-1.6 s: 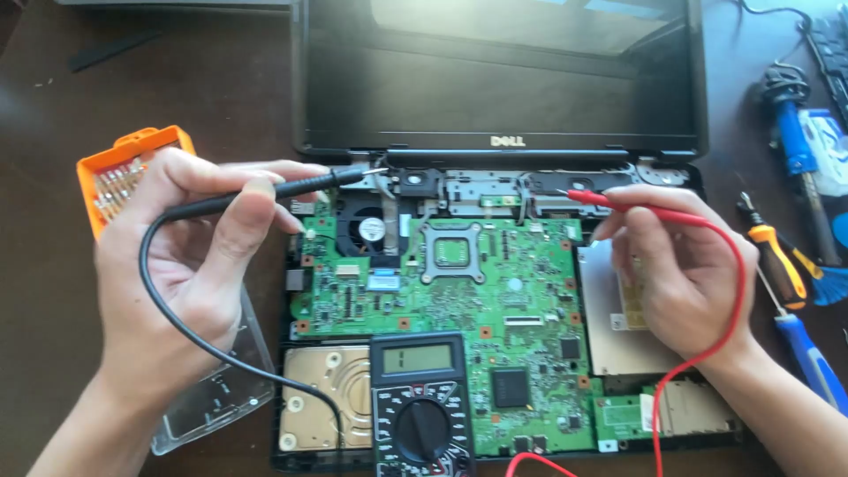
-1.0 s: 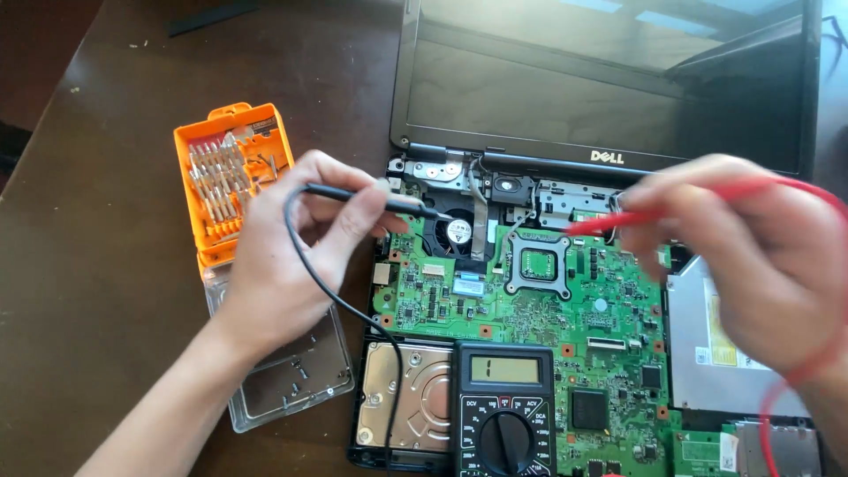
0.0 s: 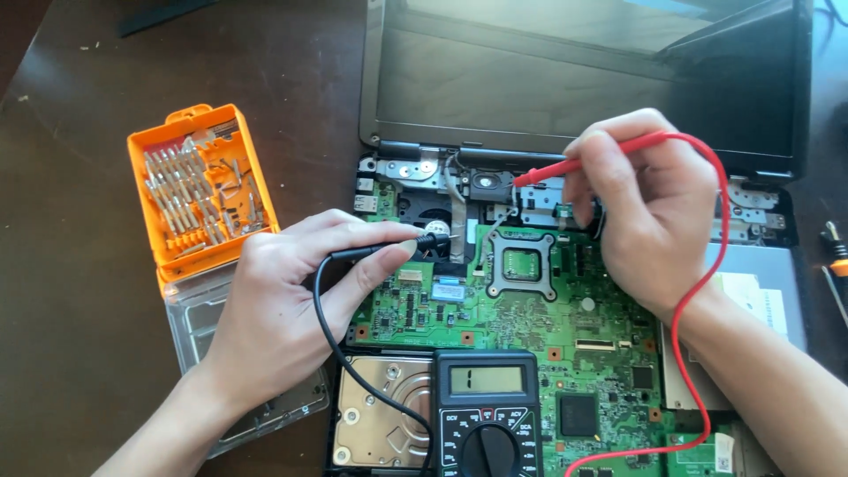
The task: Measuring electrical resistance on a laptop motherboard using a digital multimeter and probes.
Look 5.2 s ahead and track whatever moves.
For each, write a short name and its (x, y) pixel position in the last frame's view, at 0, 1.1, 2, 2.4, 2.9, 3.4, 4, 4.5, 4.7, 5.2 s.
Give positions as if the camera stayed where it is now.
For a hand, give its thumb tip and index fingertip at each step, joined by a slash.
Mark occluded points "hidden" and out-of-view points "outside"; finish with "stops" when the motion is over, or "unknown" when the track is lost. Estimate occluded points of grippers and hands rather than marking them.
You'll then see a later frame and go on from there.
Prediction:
black multimeter probe: (384, 248) (415, 162) (442, 192) stops
red multimeter probe: (586, 160) (583, 169) (596, 185) (605, 186) (577, 190) stops
left hand: (403, 260)/(416, 233) (447, 153)/(453, 169) (465, 187)/(473, 195) (452, 164)/(458, 192) (459, 179)/(464, 192) (459, 189)/(459, 186) stops
right hand: (594, 136)/(575, 158) (583, 156)/(560, 168) (596, 154)/(579, 185) (612, 156)/(588, 179) (574, 173)/(562, 191) (579, 172)/(561, 188) (578, 169)/(561, 187) (564, 187)/(554, 199) (568, 181)/(557, 194) (568, 179)/(558, 194)

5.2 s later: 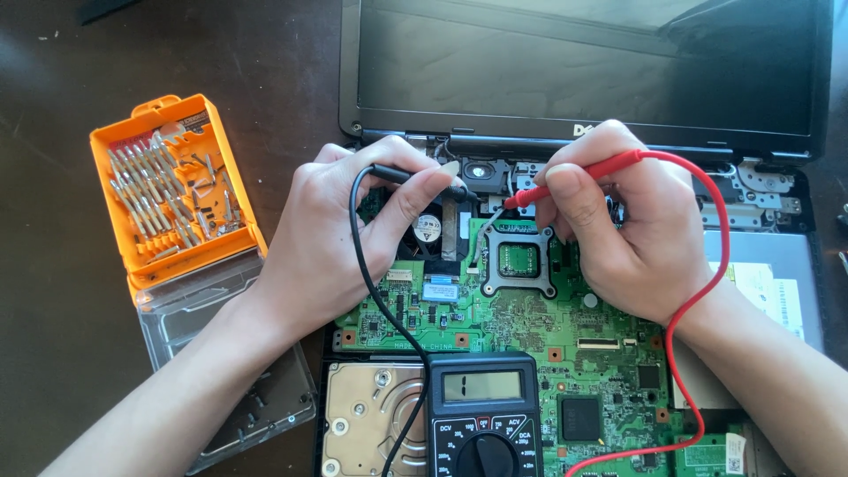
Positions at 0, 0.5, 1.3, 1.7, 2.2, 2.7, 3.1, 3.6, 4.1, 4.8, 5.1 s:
black multimeter probe: (419, 183) (437, 221) (423, 211) (421, 213) (422, 212) stops
red multimeter probe: (572, 180) (594, 183) (563, 197) (560, 198) (559, 202) (558, 204) (560, 196) stops
left hand: (447, 182)/(441, 185) (468, 211)/(466, 233) (452, 199)/(447, 225) (453, 200)/(446, 224) (454, 201)/(449, 222) stops
right hand: (562, 169)/(553, 186) (600, 144)/(573, 191) (546, 184)/(531, 206) (552, 178)/(535, 207) (546, 187)/(532, 207) (538, 194)/(528, 206) (551, 174)/(536, 206) (550, 180)/(539, 203) stops

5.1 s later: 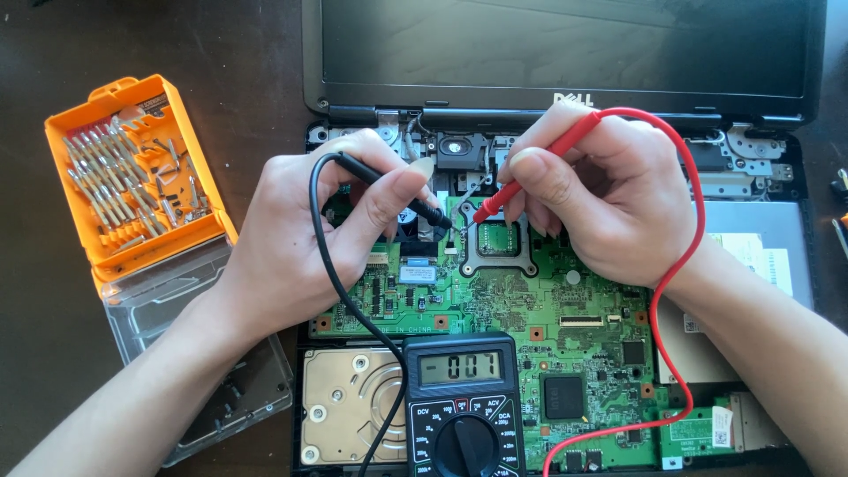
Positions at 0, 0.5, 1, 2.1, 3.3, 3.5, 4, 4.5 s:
right hand: (519, 155)/(508, 178) (519, 155)/(508, 178) (519, 154)/(510, 176) (515, 162)/(498, 176) (514, 163)/(495, 180) (514, 163)/(495, 180) (518, 158)/(498, 187) (532, 142)/(501, 184)

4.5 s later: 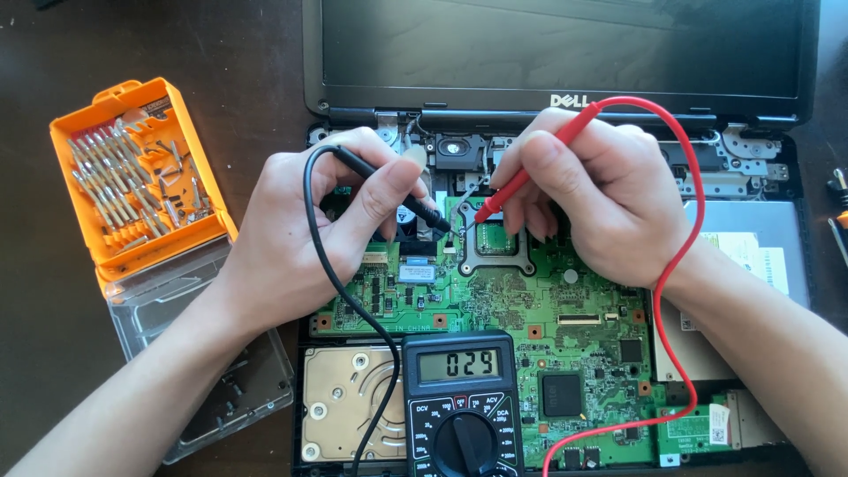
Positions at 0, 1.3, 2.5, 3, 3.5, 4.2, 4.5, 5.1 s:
red multimeter probe: (537, 162) (529, 181) (529, 173) stops
right hand: (527, 142)/(498, 183) (514, 174)/(488, 195) (514, 160)/(493, 191) stops

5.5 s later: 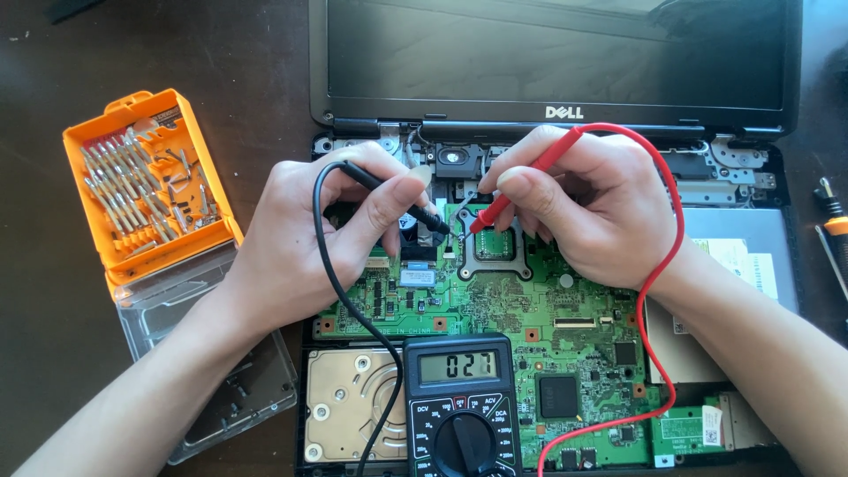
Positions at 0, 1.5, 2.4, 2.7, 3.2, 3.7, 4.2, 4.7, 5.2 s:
black multimeter probe: (394, 196) (394, 197) (394, 198) (394, 198) (297, 239) (297, 272) (297, 272) (292, 274) (309, 284)
red multimeter probe: (526, 180) (529, 173) (528, 174) (527, 176) (539, 185) (493, 227) (478, 243) stops
left hand: (422, 187)/(420, 209) (422, 186)/(420, 209) (421, 190)/(420, 210) (421, 192)/(419, 208) (318, 227)/(344, 239) (312, 256)/(341, 280) (311, 257)/(338, 287) (302, 262)/(337, 282) (319, 284)/(351, 288)
right hand: (505, 174)/(487, 186) (510, 163)/(497, 189) (511, 167)/(494, 189) (511, 165)/(493, 188) (517, 175)/(500, 200) (479, 210)/(482, 232) (466, 238)/(462, 247) stops

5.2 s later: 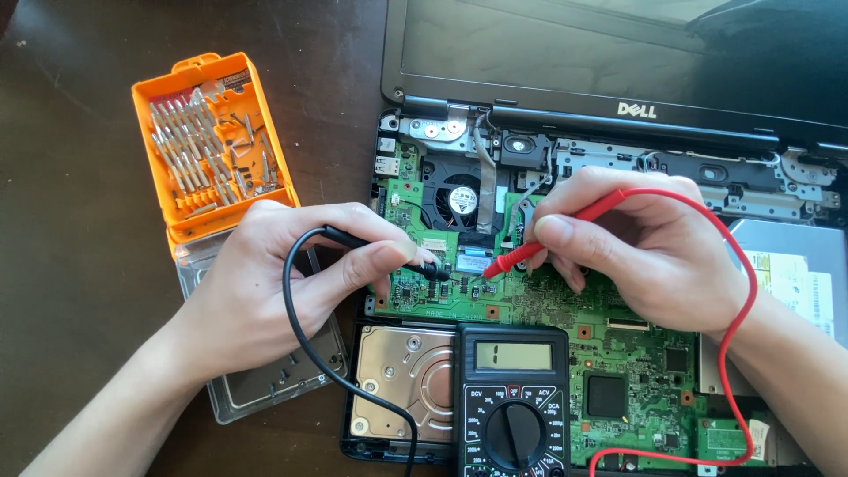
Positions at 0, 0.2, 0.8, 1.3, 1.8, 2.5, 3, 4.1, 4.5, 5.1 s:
right hand: (543, 225)/(534, 238) (542, 228)/(529, 237) (546, 231)/(530, 242) (543, 233)/(527, 242) (542, 234)/(531, 245) (543, 234)/(528, 240) (543, 231)/(528, 241) (552, 236)/(531, 244) (548, 238)/(530, 258) (543, 244)/(528, 252)

